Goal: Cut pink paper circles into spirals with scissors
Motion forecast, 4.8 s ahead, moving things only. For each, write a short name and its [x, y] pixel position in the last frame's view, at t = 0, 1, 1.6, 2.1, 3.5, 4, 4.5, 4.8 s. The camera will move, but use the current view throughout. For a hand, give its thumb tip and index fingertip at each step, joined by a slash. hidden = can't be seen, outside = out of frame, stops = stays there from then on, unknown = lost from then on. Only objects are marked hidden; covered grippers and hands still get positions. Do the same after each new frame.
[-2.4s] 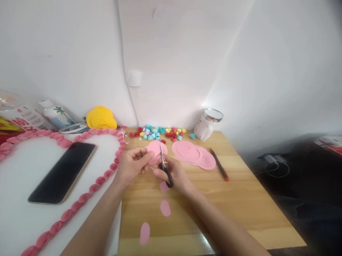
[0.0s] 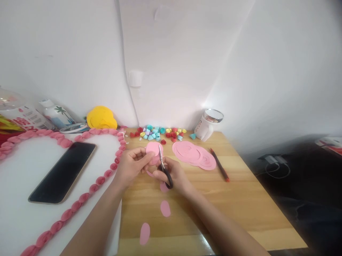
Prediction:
left hand: [154, 154]/[151, 160] [158, 156]/[155, 165] [155, 154]/[151, 163] [156, 154]/[153, 163] [155, 154]/[151, 162] [153, 152]/[152, 159] [157, 156]/[150, 168] [157, 157]/[153, 165]

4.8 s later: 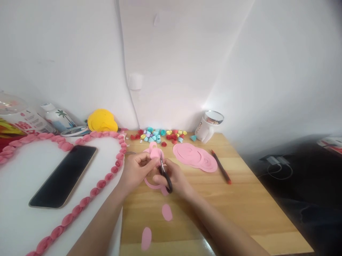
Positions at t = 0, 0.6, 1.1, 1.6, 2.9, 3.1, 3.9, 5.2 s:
black-handled scissors: [163, 171] [163, 169] [163, 171] [165, 170] [176, 155] [172, 161] [175, 159] [185, 151]
pink paper circle: [154, 154] [155, 154] [155, 155] [156, 155] [156, 181] [157, 183] [160, 175] [161, 166]
left hand: [159, 160]/[154, 168] [158, 158]/[155, 165] [155, 157]/[153, 163] [157, 158]/[155, 163] [154, 176]/[152, 169] [154, 175]/[153, 173] [158, 165]/[157, 170] [161, 160]/[161, 158]
right hand: [152, 181]/[160, 170] [154, 176]/[158, 171] [153, 179]/[159, 172] [154, 176]/[159, 172] [168, 161]/[171, 155] [167, 165]/[169, 158] [168, 161]/[170, 158] [173, 154]/[178, 146]

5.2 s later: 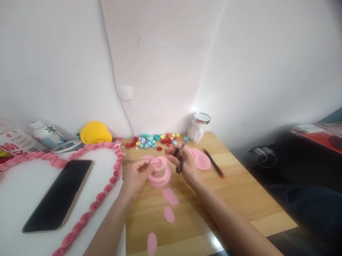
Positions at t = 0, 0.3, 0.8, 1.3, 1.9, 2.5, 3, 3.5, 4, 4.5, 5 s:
black-handled scissors: [180, 154] [174, 158] [174, 160] [167, 168] [165, 175] [171, 162] [171, 164] [164, 174] stops
pink paper circle: [159, 171] [153, 169] [153, 172] [149, 171] [148, 175] [150, 172] [147, 166] stops
left hand: [158, 164]/[158, 163] [155, 161]/[155, 158] [155, 162]/[155, 164] [153, 164]/[153, 167] [152, 168]/[150, 174] [159, 168]/[157, 166] [154, 163]/[152, 159] [155, 168]/[154, 164] [154, 166]/[155, 161] stops
right hand: [168, 158]/[173, 150] [163, 165]/[167, 156] [161, 168]/[166, 160] [160, 184]/[160, 172] [161, 192]/[163, 183] [161, 171]/[164, 164] [162, 175]/[164, 169] [159, 190]/[164, 182] [158, 188]/[164, 182] stops

